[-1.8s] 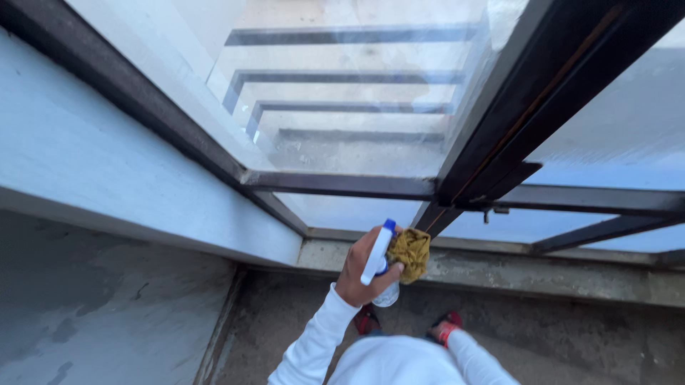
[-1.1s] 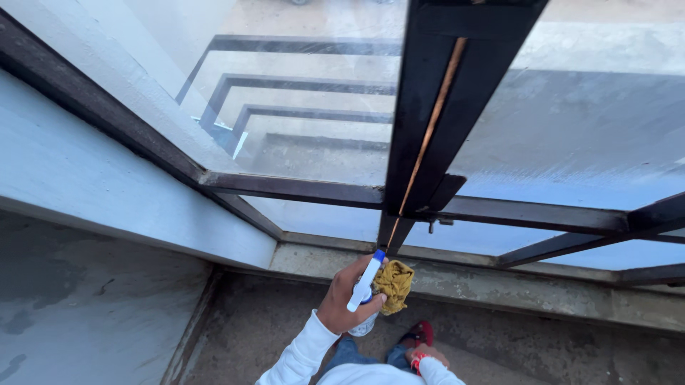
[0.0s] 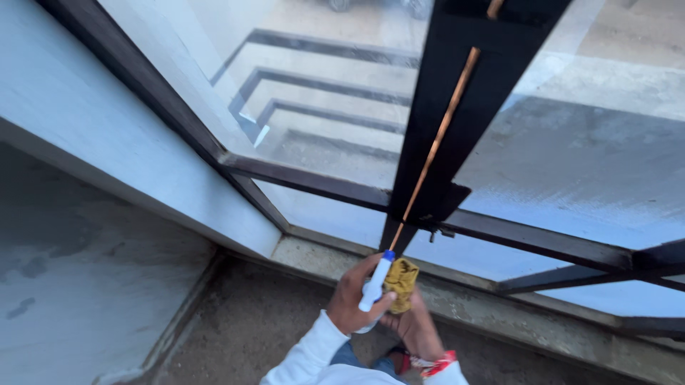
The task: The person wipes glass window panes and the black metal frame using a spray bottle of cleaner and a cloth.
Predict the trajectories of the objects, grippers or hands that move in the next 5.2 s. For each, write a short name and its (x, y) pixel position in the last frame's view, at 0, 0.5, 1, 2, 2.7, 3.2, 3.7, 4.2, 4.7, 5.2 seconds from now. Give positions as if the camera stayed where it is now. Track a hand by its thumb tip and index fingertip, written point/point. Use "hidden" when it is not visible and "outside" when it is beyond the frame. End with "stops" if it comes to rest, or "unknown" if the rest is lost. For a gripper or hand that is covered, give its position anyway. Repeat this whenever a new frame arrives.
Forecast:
clear spray bottle with white and blue trigger: (374, 292) (354, 256) (351, 259) (339, 239) (344, 224) (360, 230) (370, 233) (405, 242) (410, 262) (428, 295)
yellow cloth: (401, 283) (500, 53) (475, 72) (443, 12) outside (523, 16) (554, 94) (575, 146) (590, 182) (564, 256)
left hand: (393, 295)/(388, 254) (382, 262)/(371, 225) (375, 266)/(371, 231) (364, 246)/(360, 211) (373, 227)/(372, 187) (386, 237)/(395, 194) (389, 241)/(399, 203) (425, 252)/(439, 215) (432, 273)/(442, 235) (450, 304)/(456, 267)
right hand: (419, 303)/(400, 277) (494, 77)/(524, 45) (470, 105)/(473, 80) (450, 29)/(436, 2) outside (543, 39)/outside outside (614, 64)/(636, 50) (582, 201)/(607, 201) (557, 255)/(567, 260)

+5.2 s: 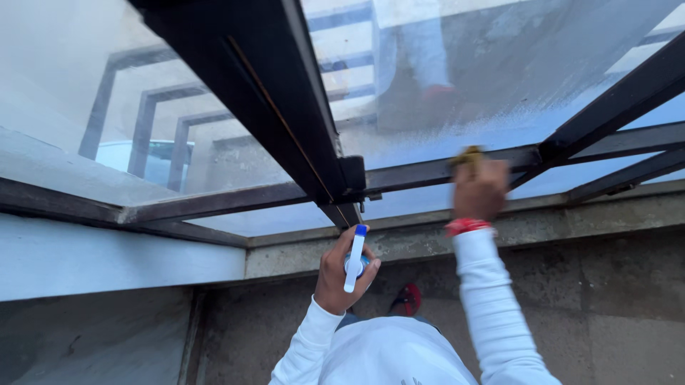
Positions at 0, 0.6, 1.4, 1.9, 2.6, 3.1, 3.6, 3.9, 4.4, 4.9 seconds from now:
clear spray bottle with white and blue trigger: (355, 265) (361, 252) (387, 210) (423, 190) (428, 178) (466, 193) (472, 190) (508, 182) (613, 172) (596, 168)
yellow cloth: (468, 163) (514, 172) (500, 164) (591, 146) (628, 131) (599, 123) (563, 117) (680, 95) outside (650, 115)
left hand: (378, 262)/(368, 227) (381, 253)/(375, 217) (407, 214)/(403, 179) (443, 191)/(435, 159) (444, 173)/(433, 148) (483, 202)/(485, 168) (490, 201)/(497, 169) (526, 193)/(535, 160) (636, 181)/(640, 146) (614, 177)/(617, 142)
right hand: (462, 164)/(471, 165) (508, 176)/(522, 171) (500, 178)/(515, 158) (596, 159)/(607, 144) (630, 149)/(647, 127) (590, 141)/(597, 122) (538, 142)/(564, 115) (673, 120)/(682, 100) outside (644, 127)/(666, 117)

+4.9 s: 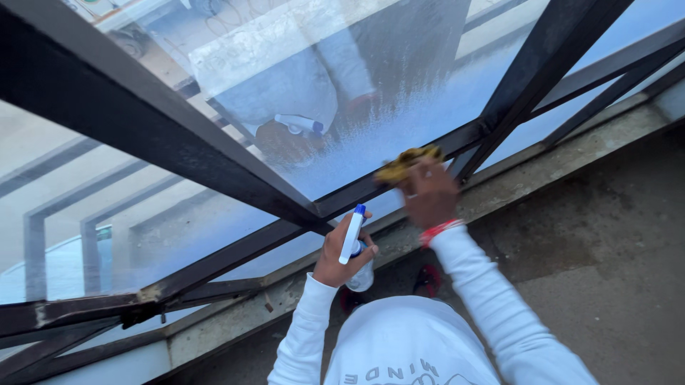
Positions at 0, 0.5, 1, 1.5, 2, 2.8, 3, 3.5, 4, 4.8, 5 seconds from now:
clear spray bottle with white and blue trigger: (355, 247) (333, 268) (334, 278) (338, 292) (344, 288) (351, 261) (353, 235) (351, 230) (353, 230) (354, 239) (356, 238)
yellow cloth: (408, 167) (421, 173) (425, 179) (471, 164) (429, 185) (488, 149) (409, 182) (469, 149) (486, 142) (481, 156) (388, 209)
left hand: (374, 251)/(368, 216) (353, 269)/(345, 236) (354, 278)/(345, 245) (354, 293)/(342, 261) (362, 288)/(350, 256) (372, 260)/(358, 227) (371, 234)/(353, 203) (374, 231)/(351, 198) (377, 231)/(359, 200) (378, 240)/(360, 207) (379, 238)/(358, 207)
right hand: (407, 179)/(419, 167) (418, 180)/(430, 176) (415, 187)/(427, 179) (468, 167)/(478, 164) (428, 188)/(442, 178) (475, 154)/(489, 148) (409, 186)/(417, 175) (457, 151)/(474, 142) (478, 140)/(492, 136) (467, 155)/(484, 151) (393, 207)/(405, 192)

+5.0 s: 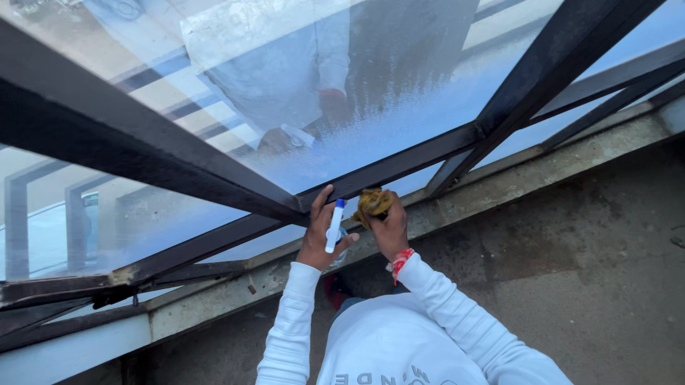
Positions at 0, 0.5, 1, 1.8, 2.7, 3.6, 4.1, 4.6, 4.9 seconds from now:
clear spray bottle with white and blue trigger: (336, 234) (345, 232) (343, 231) (330, 235) (352, 262) (287, 322) (273, 321) (273, 324) (270, 326)
yellow cloth: (372, 205) (459, 144) (443, 150) (364, 183) (387, 169) (306, 244) (279, 244) (282, 242) (257, 242)
left hand: (360, 236)/(341, 203) (368, 231)/(351, 200) (366, 235)/(348, 203) (351, 243)/(336, 208) (372, 258)/(346, 232) (306, 310)/(276, 287) (293, 314)/(269, 291) (292, 317)/(268, 292) (290, 317)/(264, 293)
right hand: (378, 203)/(392, 189) (449, 155)/(453, 144) (432, 172)/(433, 148) (366, 179)/(374, 168) (379, 197)/(379, 175) (305, 252)/(306, 239) (268, 246)/(280, 239) (282, 246)/(280, 231) (267, 252)/(256, 236)

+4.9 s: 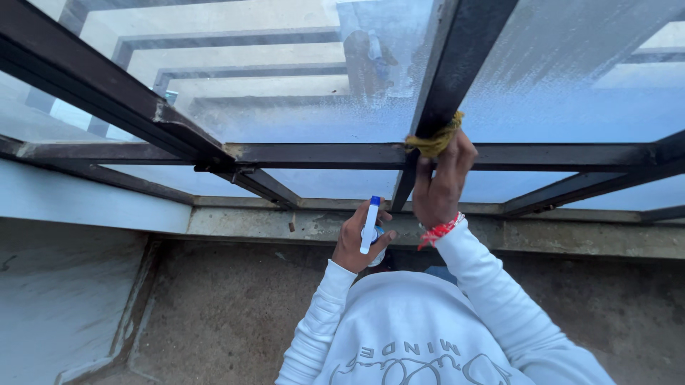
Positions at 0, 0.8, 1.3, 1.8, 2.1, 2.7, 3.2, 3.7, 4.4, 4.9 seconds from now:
clear spray bottle with white and blue trigger: (371, 232) (373, 234) (373, 236) (366, 241) (363, 242) (355, 242) (362, 241) (361, 243) (359, 242) (372, 235)
yellow cloth: (435, 139) (434, 156) (428, 156) (422, 187) (405, 187) (427, 179) (421, 176) (409, 189) (408, 210) (436, 163)
left hand: (394, 234)/(381, 200) (395, 237)/(383, 203) (393, 238)/(383, 205) (383, 241)/(375, 207) (381, 242)/(372, 207) (372, 240)/(362, 206) (379, 241)/(371, 205) (378, 242)/(369, 208) (377, 241)/(367, 206) (390, 236)/(383, 200)
right hand: (430, 156)/(446, 130) (439, 163)/(442, 139) (437, 170)/(437, 148) (415, 188)/(415, 182) (408, 184)/(404, 180) (426, 181)/(431, 171) (425, 174)/(423, 166) (416, 185)/(417, 177) (422, 210)/(415, 195) (440, 182)/(445, 158)

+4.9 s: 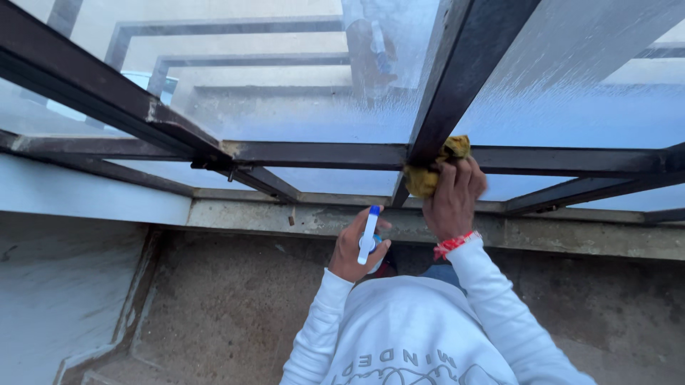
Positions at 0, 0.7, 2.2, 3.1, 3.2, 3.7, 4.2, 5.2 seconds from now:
clear spray bottle with white and blue trigger: (369, 242) (408, 233) (510, 192) (463, 191) (462, 191) (447, 195) (443, 197) (370, 245)
yellow cloth: (433, 167) (465, 162) (579, 161) (589, 184) (547, 182) (541, 184) (538, 185) (561, 197)
left hand: (388, 242)/(380, 206) (424, 237)/(424, 202) (523, 201)/(529, 162) (477, 196)/(489, 150) (475, 195)/(488, 151) (459, 201)/(476, 161) (456, 206)/(471, 172) (382, 248)/(389, 209)
right hand: (438, 185)/(442, 162) (454, 179)/(455, 149) (583, 175)/(590, 151) (578, 186)/(598, 182) (549, 188)/(566, 180) (536, 186)/(548, 183) (530, 186)/(542, 186) (545, 200)/(564, 197)

